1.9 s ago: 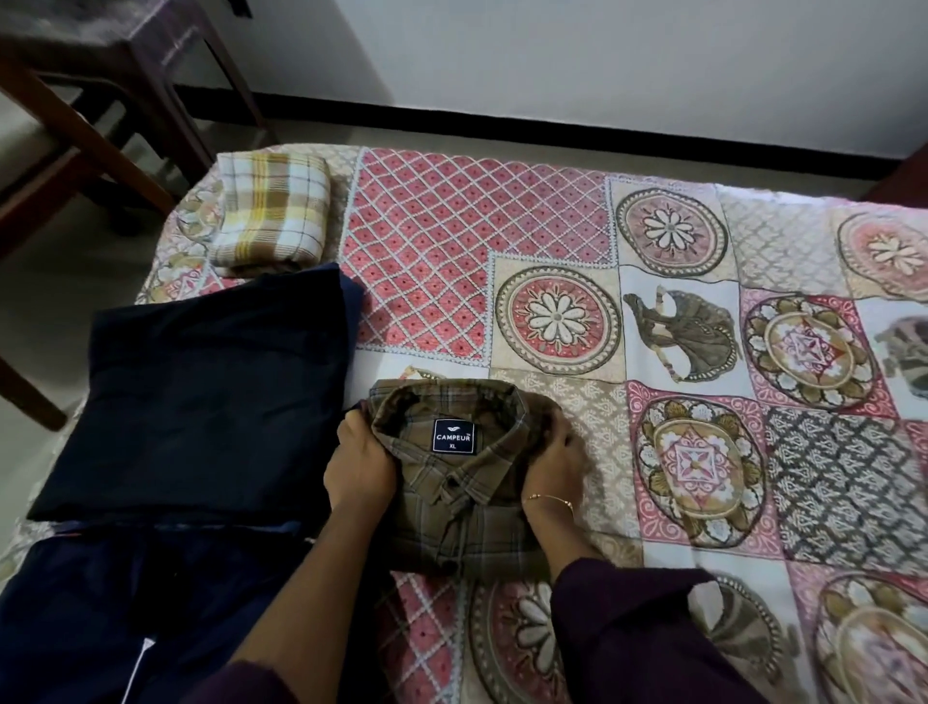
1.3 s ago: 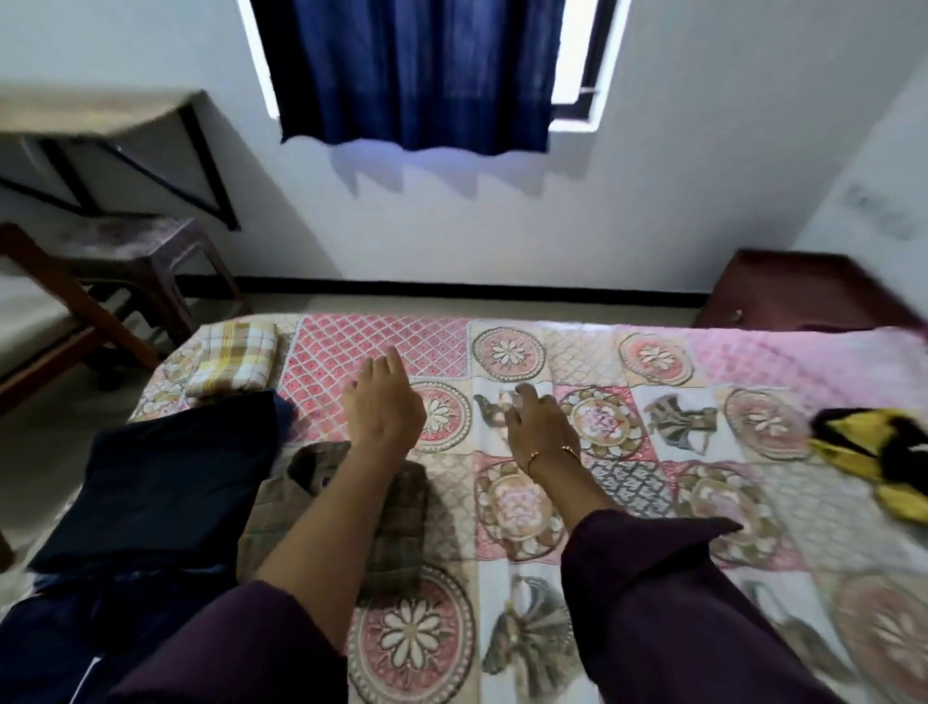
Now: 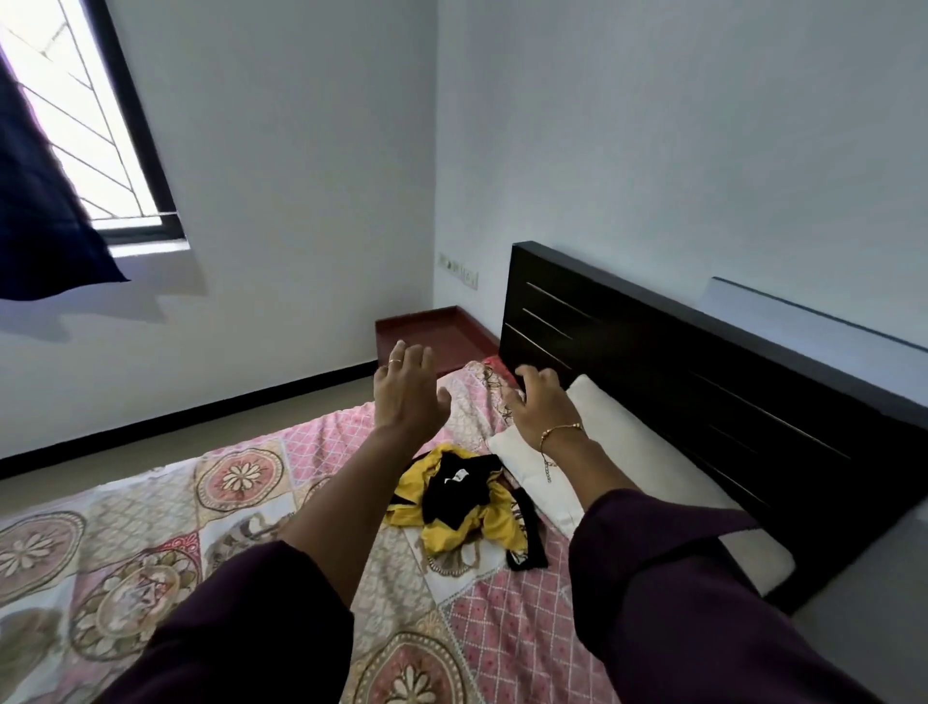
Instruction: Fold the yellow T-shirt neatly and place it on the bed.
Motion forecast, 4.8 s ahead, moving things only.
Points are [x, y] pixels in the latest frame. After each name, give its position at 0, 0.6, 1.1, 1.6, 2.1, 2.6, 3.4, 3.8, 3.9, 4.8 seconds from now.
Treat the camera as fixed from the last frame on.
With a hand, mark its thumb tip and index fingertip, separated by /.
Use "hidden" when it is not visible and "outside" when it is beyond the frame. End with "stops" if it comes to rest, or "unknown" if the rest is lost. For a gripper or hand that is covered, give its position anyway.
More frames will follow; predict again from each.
yellow and black T-shirt: [461, 498] [445, 510] [448, 506] [405, 450] [39, 568] outside outside outside outside outside
left hand: [442, 387]/[425, 353] [458, 513]/[446, 505] [429, 456]/[407, 441] [311, 335]/[315, 314] outside unknown
right hand: [506, 392]/[516, 380] [487, 505]/[473, 495] [420, 437]/[413, 433] [316, 290]/[321, 267] outside unknown

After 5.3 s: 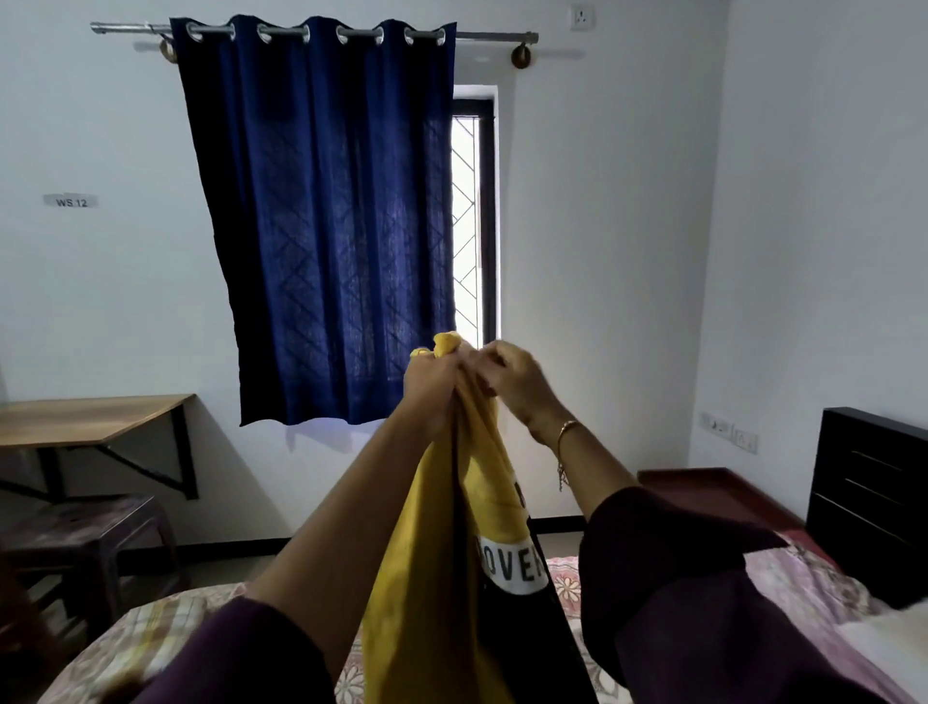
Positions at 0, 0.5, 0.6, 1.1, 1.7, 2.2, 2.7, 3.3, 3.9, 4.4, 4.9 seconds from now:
yellow and black T-shirt: [457, 544] [451, 537] [453, 543] [467, 533] [482, 649] [495, 694] outside outside outside outside outside
left hand: [456, 352]/[465, 365] [391, 396]/[409, 385] [376, 389]/[389, 384] [388, 376]/[397, 378] [421, 566]/[428, 561] [453, 607]/[440, 602] [434, 670]/[422, 659] outside outside outside outside
right hand: [467, 345]/[473, 363] [533, 389]/[521, 388] [544, 389]/[530, 380] [568, 370]/[559, 375] [546, 564]/[539, 565] [523, 600]/[530, 579] [534, 674]/[533, 650] outside outside outside outside

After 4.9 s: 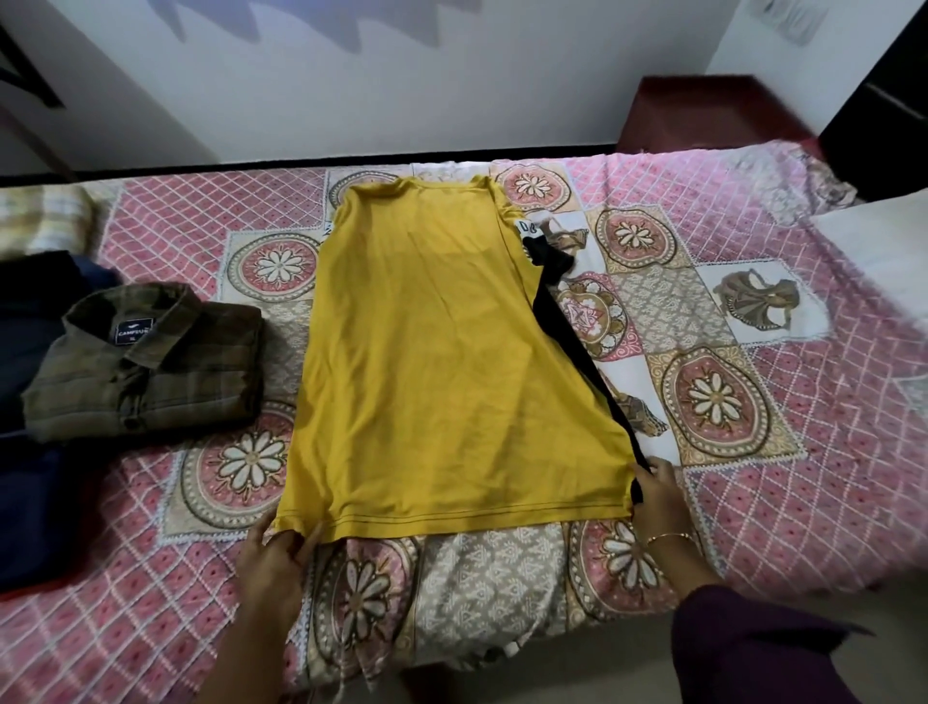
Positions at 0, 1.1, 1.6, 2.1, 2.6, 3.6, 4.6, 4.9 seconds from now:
yellow and black T-shirt: [442, 360] [446, 319] [487, 347] [473, 404] [480, 415] [473, 382] [466, 319] [470, 326]
left hand: [293, 529]/[288, 505] [265, 382]/[256, 376] [166, 510]/[182, 497] [203, 626]/[205, 599] [279, 500]/[277, 495] [352, 374]/[352, 374] [321, 227]/[329, 225] [284, 256]/[245, 274]
right hand: [637, 480]/[632, 471] [696, 357]/[692, 352] [769, 500]/[769, 495] unknown

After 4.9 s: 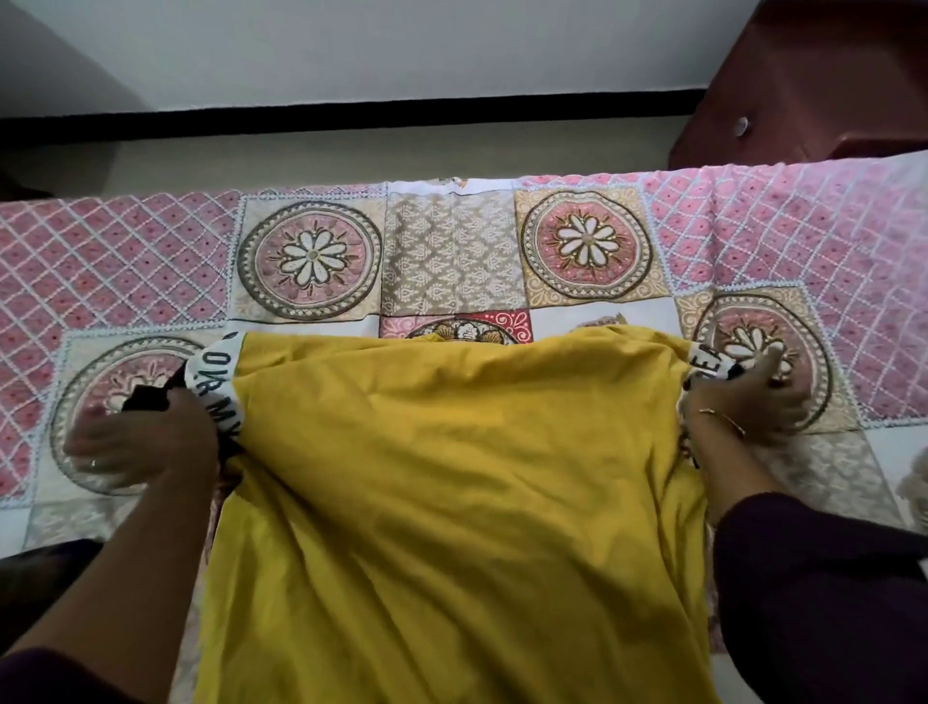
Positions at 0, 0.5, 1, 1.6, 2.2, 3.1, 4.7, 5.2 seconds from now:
yellow and black T-shirt: [464, 552] [471, 551] [467, 502] [463, 477] [468, 503] [515, 541] [514, 502] [518, 525]
left hand: [155, 392]/[91, 426] [417, 338]/[415, 321] [360, 236]/[347, 228] [374, 238]/[368, 232] [397, 253]/[388, 231] [650, 446]/[619, 367] [574, 253]/[567, 243] [626, 356]/[603, 357]
right hand: [729, 381]/[755, 361] [559, 349]/[565, 346] [602, 316]/[589, 315] [587, 244]/[583, 239] [587, 265]/[586, 234] [797, 407]/[789, 382] [811, 351]/[806, 352] [820, 340]/[827, 337]

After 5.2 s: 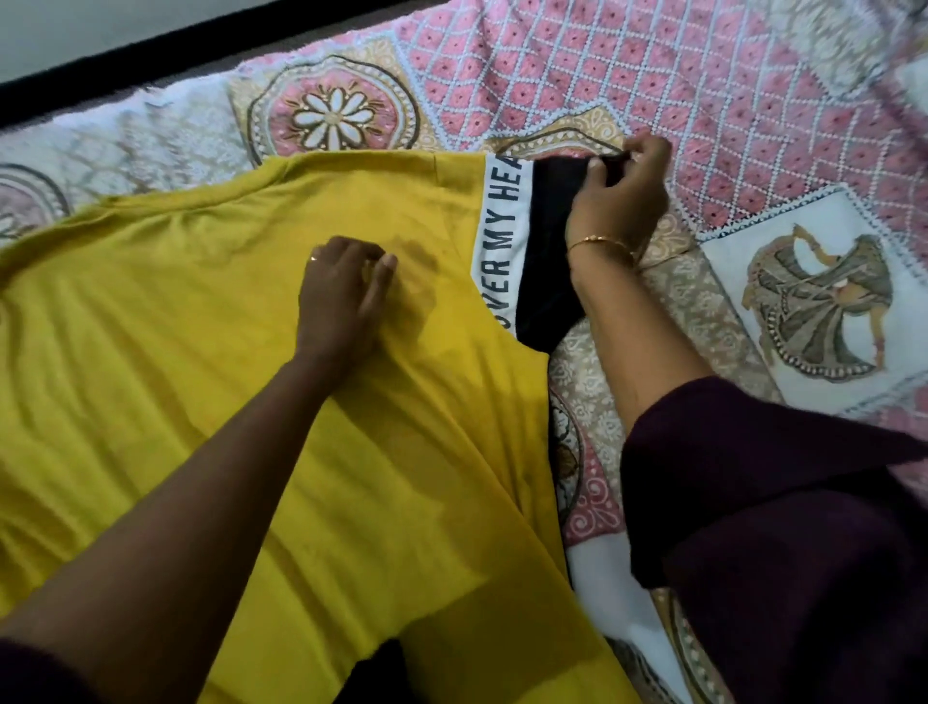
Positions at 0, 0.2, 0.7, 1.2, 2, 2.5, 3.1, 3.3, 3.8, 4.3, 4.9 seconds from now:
yellow and black T-shirt: [319, 494] [308, 512] [278, 560] [301, 585] [312, 628] [322, 627] outside outside outside [281, 698] outside
left hand: [388, 249]/[380, 260] [205, 246]/[303, 257] [244, 323]/[187, 328] [345, 408]/[301, 388] [388, 564]/[358, 461] [355, 605]/[321, 538] outside outside outside outside outside

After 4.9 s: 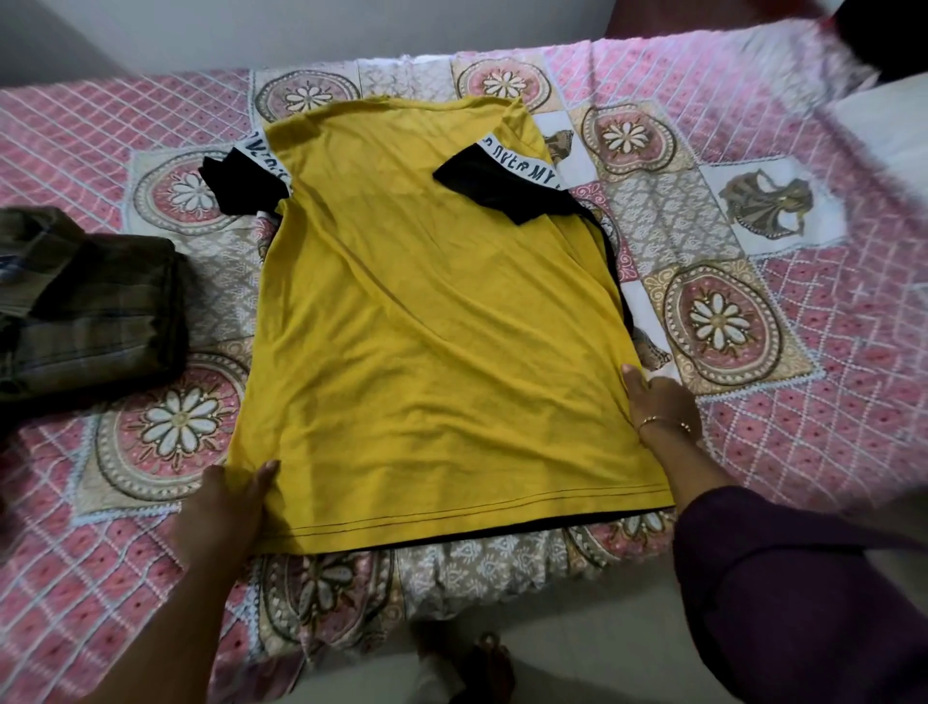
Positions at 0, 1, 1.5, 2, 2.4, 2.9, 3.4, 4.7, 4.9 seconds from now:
yellow and black T-shirt: [442, 319] [447, 328] [432, 320] [411, 272] [378, 260] [367, 257] [367, 251] [363, 260] [365, 260]
left hand: [270, 459]/[227, 488] [288, 443]/[247, 424] [302, 292]/[281, 274] [246, 171]/[262, 186] [209, 181]/[225, 180] [213, 153]/[201, 177] [207, 183]/[193, 164] [206, 171]/[186, 152] [243, 182]/[164, 143]
right hand: [629, 362]/[645, 390] [632, 396]/[644, 370] [420, 298]/[418, 265] [293, 183]/[283, 169] [271, 169]/[283, 145] [278, 163]/[288, 134] stops

